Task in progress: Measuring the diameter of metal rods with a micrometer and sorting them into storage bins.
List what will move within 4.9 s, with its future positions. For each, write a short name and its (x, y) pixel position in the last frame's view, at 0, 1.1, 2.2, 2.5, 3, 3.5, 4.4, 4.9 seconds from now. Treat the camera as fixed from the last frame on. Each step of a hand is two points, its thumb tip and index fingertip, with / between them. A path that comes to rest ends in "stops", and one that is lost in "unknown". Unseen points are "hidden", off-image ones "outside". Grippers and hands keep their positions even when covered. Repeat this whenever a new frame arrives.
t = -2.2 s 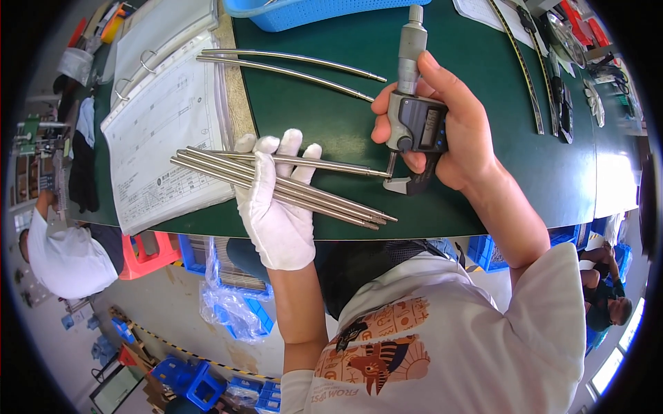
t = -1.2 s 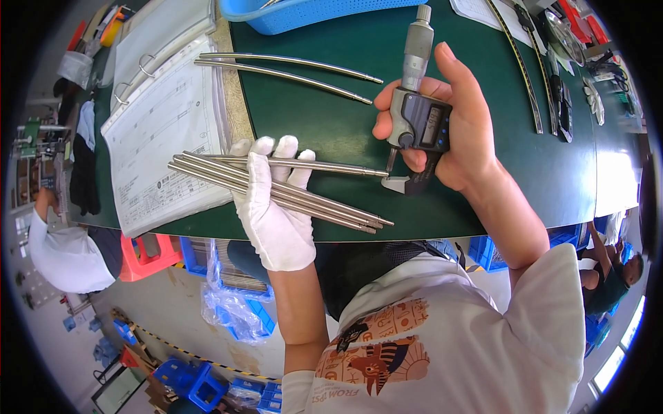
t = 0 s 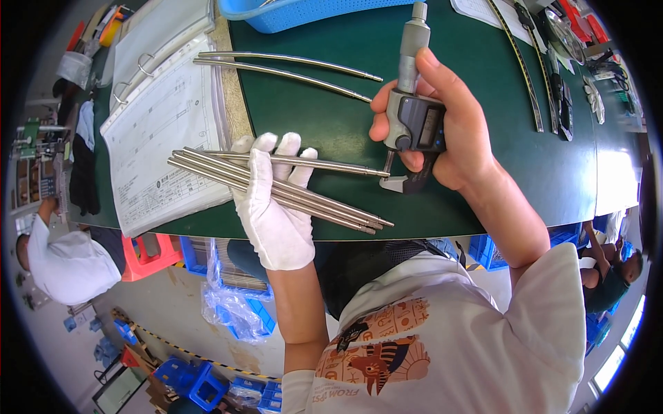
digital micrometer: (413, 114) (412, 114) (407, 115) (408, 116) (400, 117) (406, 109) (500, 63) (486, 50)
small bunch of steel rods: hidden hidden hidden (280, 191) (279, 191) (286, 183) (280, 172) hidden
steel rod: hidden hidden hidden (291, 161) (294, 162) (296, 156) (294, 147) hidden
right hand: (431, 51)/(381, 108) (423, 49)/(381, 109) (426, 53)/(376, 108) (425, 50)/(374, 107) (413, 52)/(368, 108) (421, 51)/(374, 99) (489, 36)/(494, 44) (477, 45)/(490, 45)

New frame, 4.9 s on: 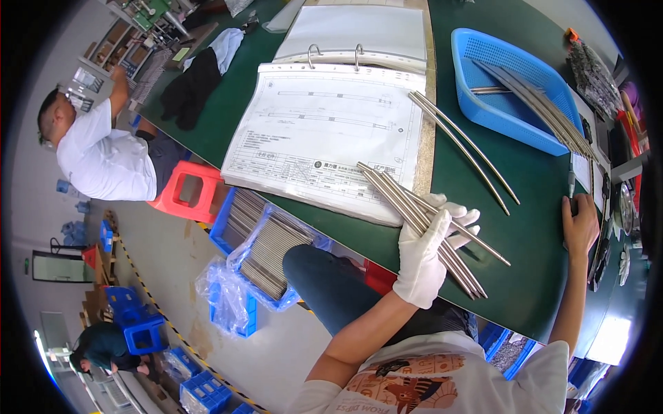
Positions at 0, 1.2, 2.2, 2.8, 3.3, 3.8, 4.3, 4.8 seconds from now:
small bunch of steel rods: hidden (426, 229) (430, 231) (445, 184) (442, 147) (375, 194) (286, 213) (272, 204)
steel rod: hidden (446, 215) (458, 153) (458, 153) (451, 140) hidden hidden hidden
steel rod: (466, 150) (466, 150) (466, 150) (466, 150) (456, 139) hidden hidden hidden
steel rod: (474, 143) (474, 143) (474, 143) (474, 143) (462, 137) (396, 171) (357, 165) (351, 187)
right hand: (568, 199)/(575, 202) (500, 256)/(501, 259) (494, 229)/(504, 238) (490, 179)/(495, 157) (488, 179)/(489, 156) (484, 204)/(495, 219) (428, 186)/(439, 186) (434, 194)/(447, 190)

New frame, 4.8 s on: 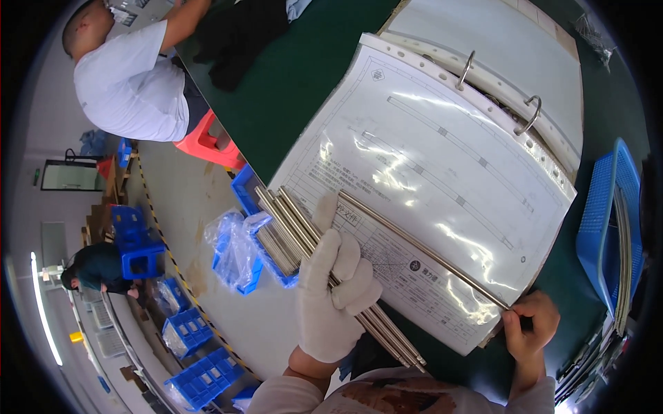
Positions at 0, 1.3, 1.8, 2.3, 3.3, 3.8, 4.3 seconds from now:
small bunch of steel rods: (335, 277) (336, 279) (332, 286) (332, 288) (335, 293) (394, 323) (595, 283)
steel rod: (426, 250) (435, 231) (429, 236) (428, 238) (450, 247) (447, 376) hidden
left hand: (329, 240)/(334, 202) (334, 240)/(338, 200) (322, 241)/(333, 201) (308, 241)/(339, 202) (307, 231)/(339, 198) (413, 248)/(425, 276) (638, 232)/(627, 245)
right hand: (502, 311)/(515, 314) (510, 308)/(519, 303) (506, 309)/(514, 304) (505, 307)/(511, 300) (500, 305)/(509, 300) (442, 405)/(442, 405) unknown

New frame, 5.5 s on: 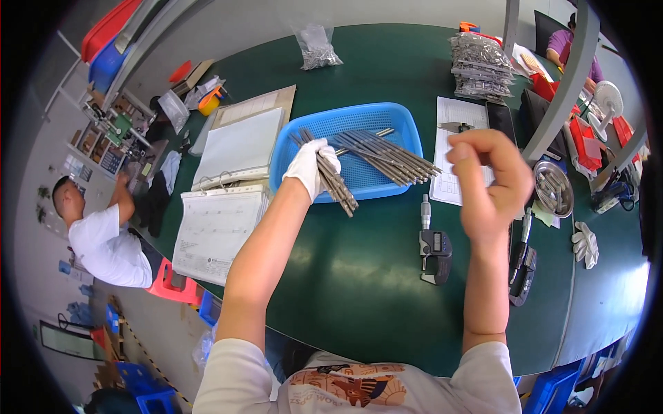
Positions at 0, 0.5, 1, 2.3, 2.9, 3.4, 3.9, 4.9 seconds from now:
small bunch of steel rods: (325, 172) (292, 144) (197, 234) (254, 338) hidden hidden hidden hidden
large bunch of steel rods: (385, 156) (385, 156) (385, 156) (385, 156) (385, 156) (385, 156) (385, 156) (260, 126)
left hand: (326, 138)/(321, 148) (318, 182)/(308, 173) (213, 256)/(220, 244) (259, 339)/(258, 342) (265, 348)/(267, 346) (208, 323)/(207, 319) (289, 151)/(302, 148) (295, 106)/(287, 111)
right hand: (462, 145)/(459, 144) (343, 212)/(320, 212) (251, 269)/(236, 273) (238, 309)/(236, 305) (226, 310)/(211, 305) unknown

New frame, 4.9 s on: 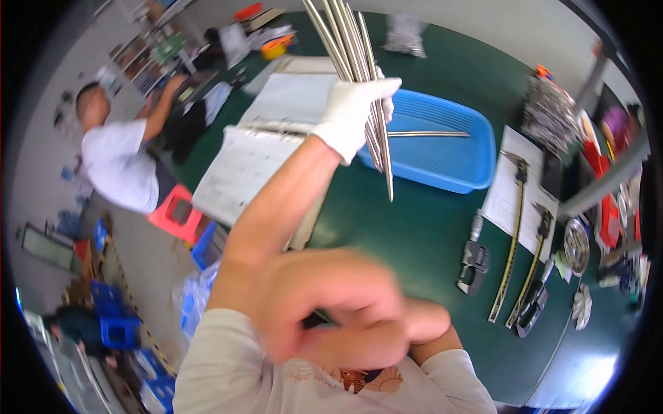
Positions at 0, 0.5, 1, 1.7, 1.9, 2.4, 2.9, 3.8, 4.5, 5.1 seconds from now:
large bunch of steel rods: (360, 88) (239, 138) (197, 187) (273, 331) (277, 312) (289, 308) (279, 315) (287, 316) (252, 292) (266, 307)
left hand: (398, 83)/(386, 84) (263, 113)/(257, 117) (199, 159)/(207, 163) (274, 322)/(275, 327) (279, 308)/(284, 312) (298, 312)/(301, 316) (289, 314)/(289, 318) (286, 303)/(279, 306) (253, 285)/(256, 291) (266, 297)/(270, 303)
right hand: (304, 341)/(289, 348) (339, 194)/(331, 188) (278, 191)/(273, 193) (215, 181)/(205, 154) (213, 178)/(202, 148) (217, 195)/(207, 159) unknown

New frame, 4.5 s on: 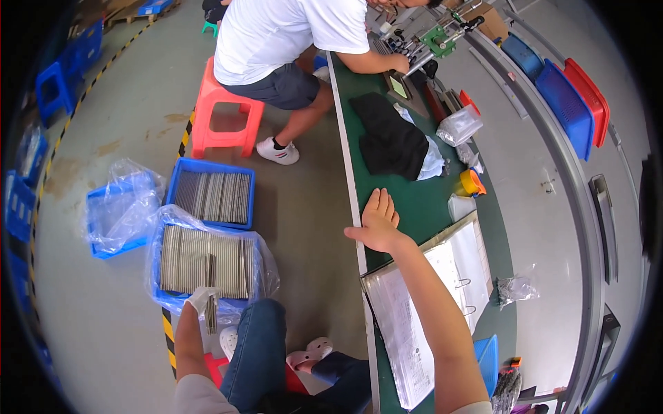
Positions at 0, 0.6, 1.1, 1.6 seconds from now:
large bunch of steel rods: (210, 293) (205, 316) (201, 321) (195, 277)
left hand: (218, 288)/(216, 297) (215, 308)/(212, 316) (212, 311)/(209, 320) (198, 280)/(196, 280)

